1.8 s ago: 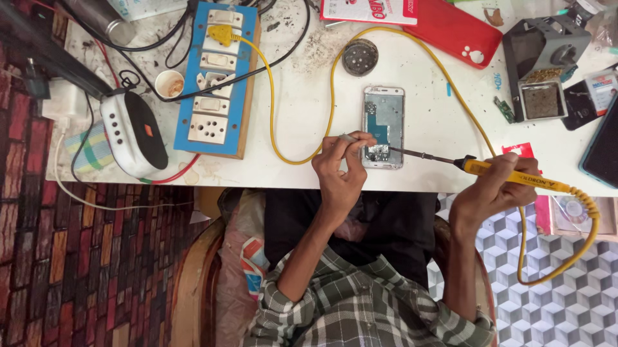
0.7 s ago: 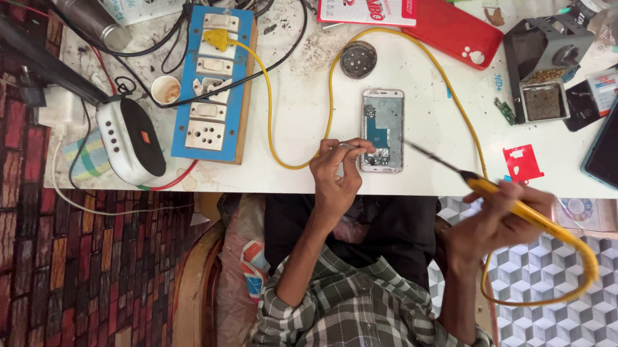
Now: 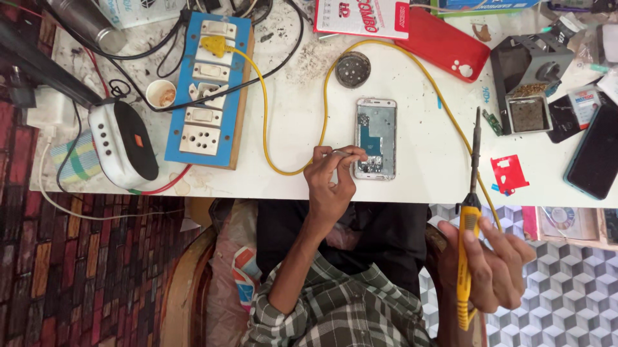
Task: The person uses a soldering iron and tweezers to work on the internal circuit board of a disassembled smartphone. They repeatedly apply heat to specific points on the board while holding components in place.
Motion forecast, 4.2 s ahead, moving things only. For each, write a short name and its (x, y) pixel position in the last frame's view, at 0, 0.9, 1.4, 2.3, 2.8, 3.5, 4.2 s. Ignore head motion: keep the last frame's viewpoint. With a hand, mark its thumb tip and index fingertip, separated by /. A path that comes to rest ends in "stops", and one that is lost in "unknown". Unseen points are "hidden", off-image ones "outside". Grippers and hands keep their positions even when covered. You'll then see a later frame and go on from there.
yellow soldering iron: (469, 224) (465, 212) (470, 178) stops
right hand: (446, 226)/(466, 234) (452, 229)/(474, 223) (516, 177)/(494, 181) (512, 174)/(492, 176) stops

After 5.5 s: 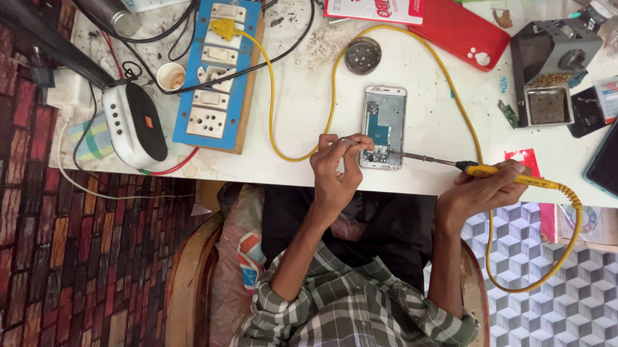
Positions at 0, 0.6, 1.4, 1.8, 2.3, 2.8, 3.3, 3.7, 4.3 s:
yellow soldering iron: (477, 170) (478, 169) (469, 194) (450, 208) (442, 210) (432, 213) (441, 218) (457, 221) (452, 219)
right hand: (523, 168)/(501, 171) (524, 170)/(498, 174) (502, 197)/(483, 203) (479, 217)/(467, 215) (460, 224)/(463, 219) (447, 228)/(453, 223) (458, 227)/(462, 228) (483, 238)/(481, 233) (477, 235)/(478, 231)

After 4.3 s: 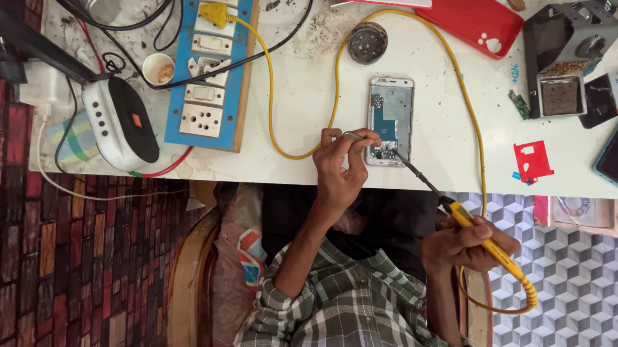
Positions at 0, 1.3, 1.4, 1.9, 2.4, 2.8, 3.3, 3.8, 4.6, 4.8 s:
yellow soldering iron: (461, 215) (466, 213) (467, 212) (464, 210) (459, 207) (473, 200) (464, 204) (450, 208) (455, 213) (462, 210)
right hand: (488, 232)/(486, 226) (499, 230)/(489, 223) (497, 231)/(488, 223) (495, 223)/(488, 220) (487, 219)/(483, 218) (510, 210)/(493, 207) (500, 216)/(484, 210) (475, 225)/(475, 215) (481, 226)/(479, 218) (490, 223)/(485, 222)

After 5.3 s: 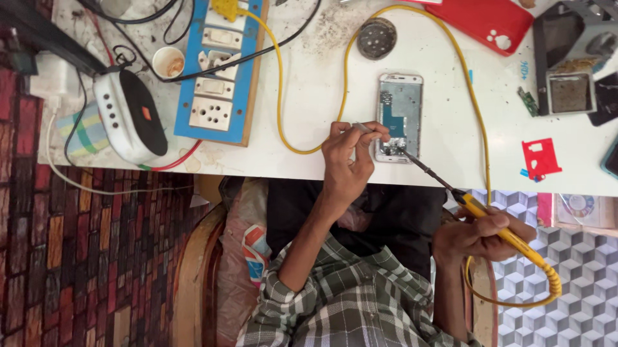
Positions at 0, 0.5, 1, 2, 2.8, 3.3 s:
yellow soldering iron: (474, 206) (476, 176) (478, 154) (473, 164) (472, 159) (478, 154)
metal tweezers: (368, 130) (382, 112) (391, 91) (379, 83) (380, 89) (379, 92)
left hand: (364, 137)/(378, 137) (371, 120)/(387, 122) (382, 99)/(400, 100) (378, 94)/(393, 93) (378, 98)/(393, 101) (380, 98)/(390, 105)
right hand: (508, 219)/(499, 216) (509, 177)/(505, 178) (502, 147)/(497, 152) (492, 163)/(491, 160) (499, 160)/(498, 158) (506, 156)/(501, 155)

